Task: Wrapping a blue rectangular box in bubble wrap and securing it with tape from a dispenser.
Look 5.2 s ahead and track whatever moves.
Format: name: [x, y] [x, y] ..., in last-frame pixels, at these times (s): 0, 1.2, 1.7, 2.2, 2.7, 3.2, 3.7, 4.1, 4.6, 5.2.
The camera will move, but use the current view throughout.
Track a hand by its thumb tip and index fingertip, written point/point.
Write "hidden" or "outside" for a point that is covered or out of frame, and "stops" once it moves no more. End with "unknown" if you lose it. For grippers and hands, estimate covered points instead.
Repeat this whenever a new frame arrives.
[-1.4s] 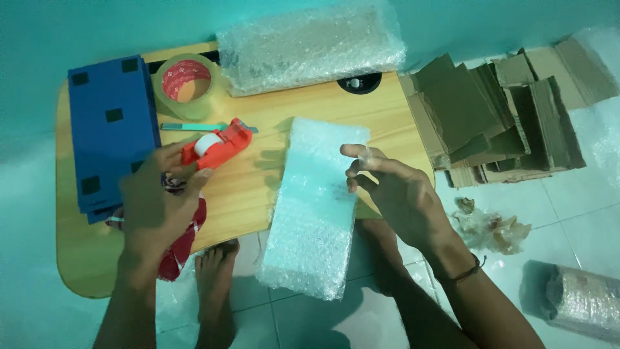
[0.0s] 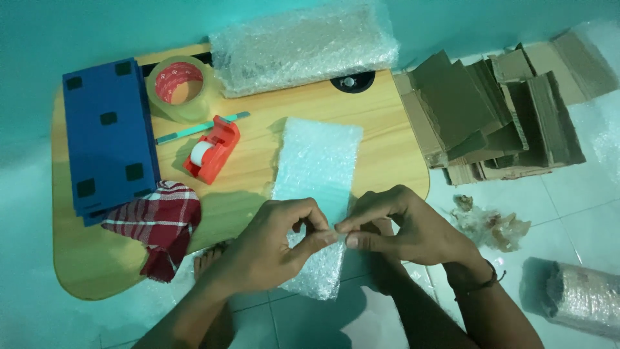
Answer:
bubble-wrapped light blue box: [313, 199] [317, 212] [317, 213] [314, 213] [312, 211] [312, 212] [311, 212] [314, 211] [308, 210] [300, 194]
left hand: [330, 240]/[320, 240] [324, 155]/[340, 160] [318, 155]/[337, 162] [320, 157]/[338, 163] [325, 170]/[330, 163] [338, 159]/[345, 165] [329, 161]/[335, 172] [340, 202]/[344, 165] [295, 172]/[302, 147] [270, 266]/[246, 280]
right hand: [351, 249]/[340, 233] [352, 177]/[344, 148] [355, 176]/[354, 138] [360, 180]/[345, 151] [348, 174]/[346, 152] [351, 176]/[345, 156] [351, 177]/[345, 154] [347, 176]/[346, 150] [354, 178]/[342, 153] [361, 182]/[377, 140]

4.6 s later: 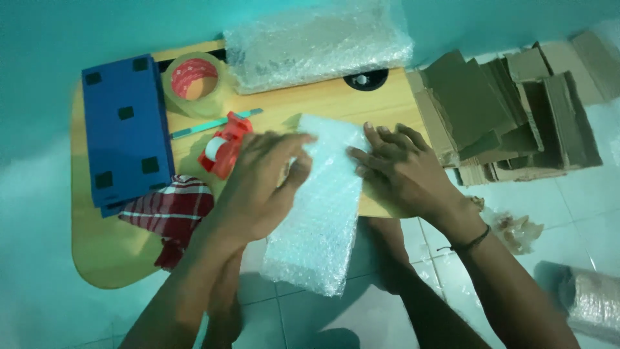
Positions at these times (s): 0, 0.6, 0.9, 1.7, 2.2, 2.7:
bubble-wrapped light blue box: [319, 204] [317, 187] [320, 179] [319, 184] stops
left hand: [309, 164]/[315, 140] [280, 259]/[255, 273] [280, 243]/[286, 258] [265, 236]/[274, 249] [267, 247]/[261, 245] [272, 240]/[274, 268]
right hand: [364, 174]/[353, 149] [371, 178]/[387, 137] [374, 181]/[399, 144] [295, 179]/[295, 156] [305, 159]/[305, 153] [305, 147]/[302, 140]

